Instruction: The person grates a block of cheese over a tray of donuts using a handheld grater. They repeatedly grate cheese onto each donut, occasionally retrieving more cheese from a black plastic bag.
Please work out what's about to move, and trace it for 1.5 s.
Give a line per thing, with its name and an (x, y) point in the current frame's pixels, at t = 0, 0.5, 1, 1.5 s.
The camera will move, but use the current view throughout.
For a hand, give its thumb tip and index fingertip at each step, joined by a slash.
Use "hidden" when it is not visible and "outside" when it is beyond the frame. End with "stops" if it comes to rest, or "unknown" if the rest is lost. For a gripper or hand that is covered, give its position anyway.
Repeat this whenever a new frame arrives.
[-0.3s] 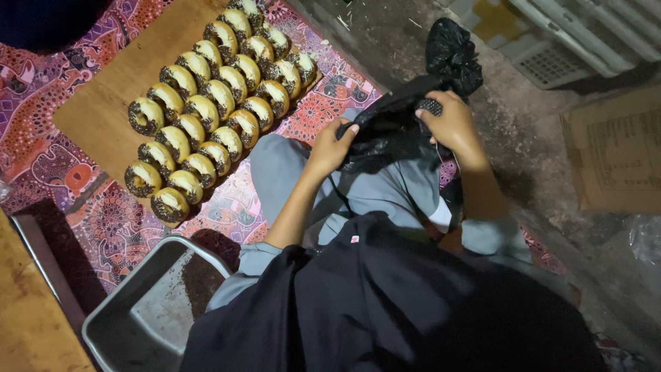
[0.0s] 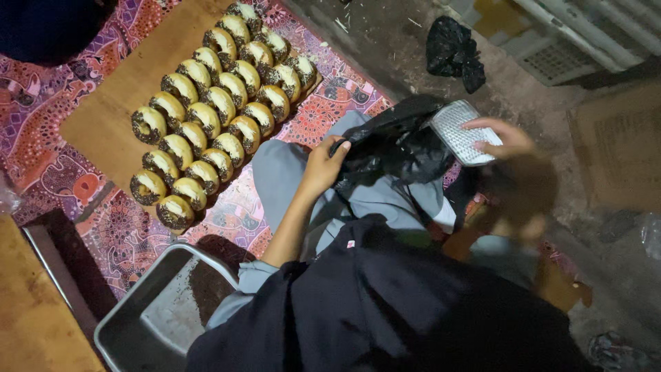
large black plastic bag: (393, 145) (418, 148) (401, 155) (407, 114)
left hand: (347, 144)/(345, 144) (386, 144)/(385, 134) (364, 150)/(367, 141) (356, 82)/(353, 71)
right hand: (478, 146)/(465, 121) (386, 160)/(379, 158) (378, 153)/(375, 149) (492, 131)/(482, 115)

